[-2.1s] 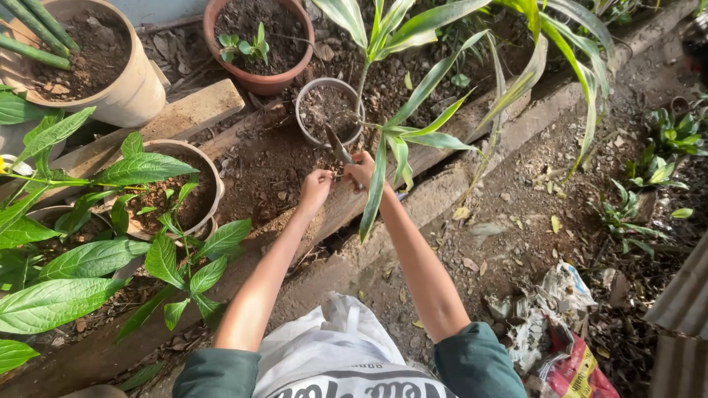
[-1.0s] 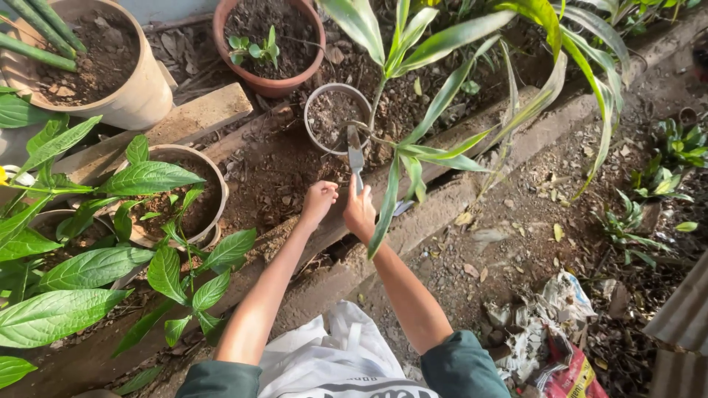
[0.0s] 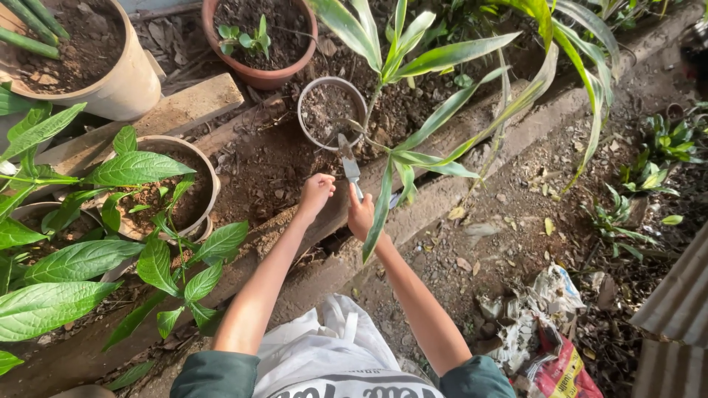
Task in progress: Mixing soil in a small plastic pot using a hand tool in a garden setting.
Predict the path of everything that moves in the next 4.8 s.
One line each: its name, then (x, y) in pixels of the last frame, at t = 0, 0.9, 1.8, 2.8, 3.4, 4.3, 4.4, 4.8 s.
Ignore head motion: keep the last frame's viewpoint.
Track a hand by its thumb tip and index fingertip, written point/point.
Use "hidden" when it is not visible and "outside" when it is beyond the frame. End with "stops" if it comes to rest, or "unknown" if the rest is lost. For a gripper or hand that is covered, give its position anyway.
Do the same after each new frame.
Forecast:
metal knife with silver handle: (351, 168) (355, 164) (354, 177) (307, 249) (162, 394) outside outside outside
left hand: (331, 181)/(335, 179) (330, 185)/(333, 183) (331, 186)/(334, 183) (282, 226)/(279, 218) (150, 370)/(136, 365) outside outside outside
right hand: (351, 206)/(351, 182) (362, 190)/(365, 185) (357, 210)/(364, 206) (325, 273)/(329, 258) outside/(204, 385) outside outside outside

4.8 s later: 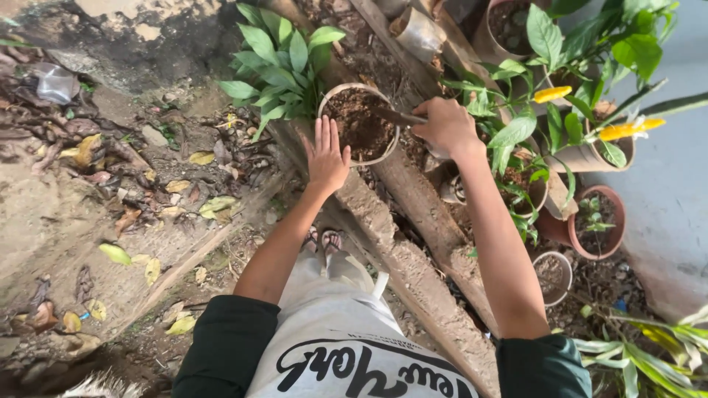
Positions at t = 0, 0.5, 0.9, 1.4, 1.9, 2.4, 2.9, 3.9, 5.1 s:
metal knife with silver handle: (405, 119) (408, 75) (397, 83) (387, 73) (373, 97) (374, 100) (375, 103) (404, 76) (376, 114)
left hand: (349, 146)/(334, 121) (350, 141)/(331, 117) (351, 140)/(328, 119) (350, 139)/(329, 118) (358, 139)/(325, 117) (363, 139)/(323, 114) (364, 143)/(325, 117) (348, 136)/(324, 116) (344, 137)/(326, 118)
right hand: (412, 130)/(412, 116) (406, 31)/(407, 45) (396, 41)/(400, 56) (397, 29)/(398, 56) (364, 71)/(372, 93) (367, 72)/(376, 92) (370, 75)/(377, 94) (414, 31)/(414, 57) (376, 84)/(380, 104)

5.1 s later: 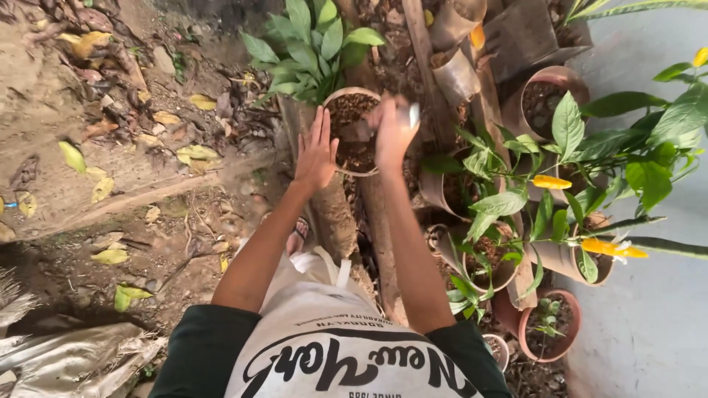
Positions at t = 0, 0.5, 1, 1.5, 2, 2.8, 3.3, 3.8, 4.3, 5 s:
metal knife with silver handle: (374, 125) (372, 127) (374, 127) (387, 137) (381, 161) (383, 161) (401, 105) (386, 132) (393, 119) (399, 135)
left hand: (338, 137)/(329, 110) (332, 139)/(330, 107) (329, 145)/(330, 107) stops
right hand: (386, 95)/(381, 117) (381, 100)/(369, 122) (383, 95)/(376, 120) (391, 127)/(391, 125) (395, 182)/(390, 160) (392, 177)/(380, 156) (423, 124)/(403, 100) (407, 153)/(396, 144) (411, 139)/(401, 120) (406, 152)/(406, 147)

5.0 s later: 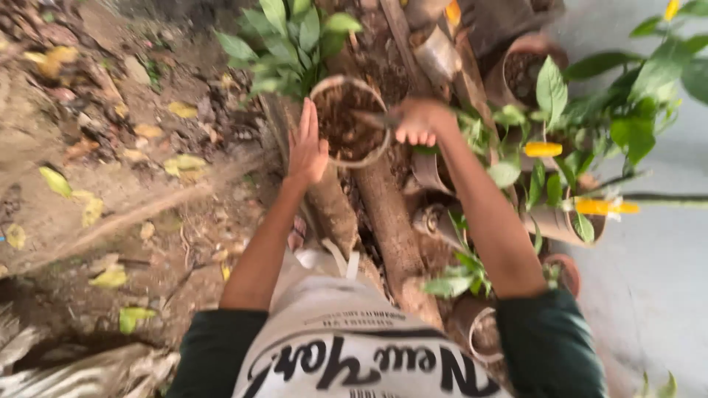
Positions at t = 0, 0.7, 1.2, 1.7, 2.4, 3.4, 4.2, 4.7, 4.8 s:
metal knife with silver handle: (387, 121) (396, 103) (388, 125) (406, 135) (405, 86) (385, 88) (392, 105) (395, 106) (402, 118)
right hand: (396, 137)/(395, 132) (411, 119)/(412, 105) (404, 143)/(398, 124) (412, 149)/(406, 131) (425, 39)/(411, 70) (390, 57)/(392, 75) (406, 73)/(399, 92) (418, 78)/(408, 92) (429, 93)/(420, 105)

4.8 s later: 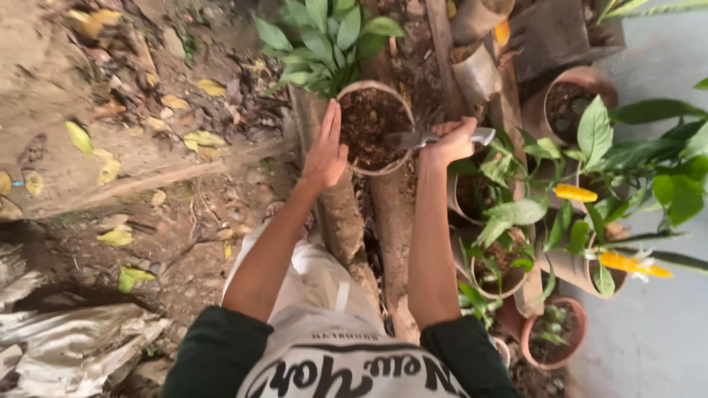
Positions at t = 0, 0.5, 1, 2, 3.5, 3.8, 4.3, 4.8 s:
metal knife with silver handle: (431, 139) (400, 139) (408, 124) (424, 113) (460, 133) (445, 135) (419, 180) (401, 237)
beige plastic pot of loose soil: (374, 127) (374, 127) (374, 127) (374, 127) (374, 127) (373, 127) (360, 158) (353, 197)
left hand: (339, 147)/(341, 103) (339, 148)/(343, 105) (342, 148)/(342, 104) (344, 141)/(339, 105) (343, 143)/(328, 98) (350, 145)/(330, 128) (328, 181)/(311, 178) (313, 199)/(317, 175)
right hand: (465, 118)/(453, 129) (412, 110)/(406, 133) (413, 98)/(409, 113) (451, 80)/(437, 95) (505, 121)/(492, 134) (479, 111)/(471, 126) (448, 160)/(440, 177) (443, 238)/(416, 245)

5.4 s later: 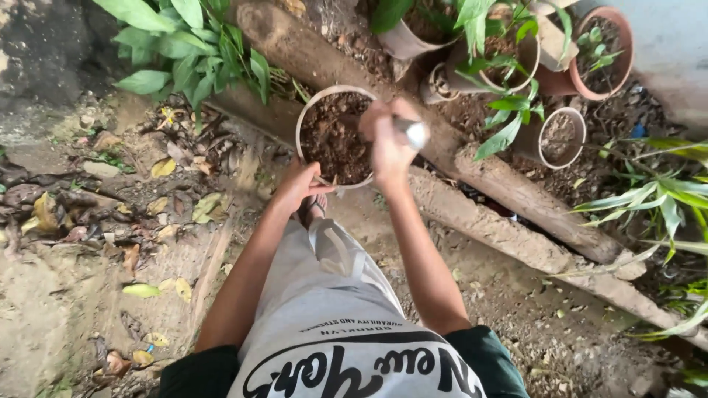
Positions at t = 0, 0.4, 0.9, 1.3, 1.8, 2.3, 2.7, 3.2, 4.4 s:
metal knife with silver handle: (387, 127) (367, 133) (433, 114) (403, 105) (346, 145) (401, 124) (372, 149) (399, 131) (412, 126)
beige plastic pot of loose soil: (342, 137) (349, 128) (382, 108) (376, 109) (375, 118) (385, 116) (379, 114) (377, 107) (383, 110)
left hand: (321, 170)/(304, 149) (318, 161)/(300, 134) (349, 133)/(333, 106) (346, 120)/(328, 108) (343, 125)/(330, 115) (348, 129)/(336, 119) (345, 125)/(329, 117) (343, 110)/(333, 115) (355, 115)/(348, 102)
right hand: (375, 104)/(367, 128) (354, 119)/(351, 135) (433, 98)/(418, 115) (426, 92)/(422, 93) (313, 152)/(322, 156) (393, 109)/(382, 121) (358, 151)/(357, 155) (391, 117)/(384, 129) (414, 101)/(403, 123)

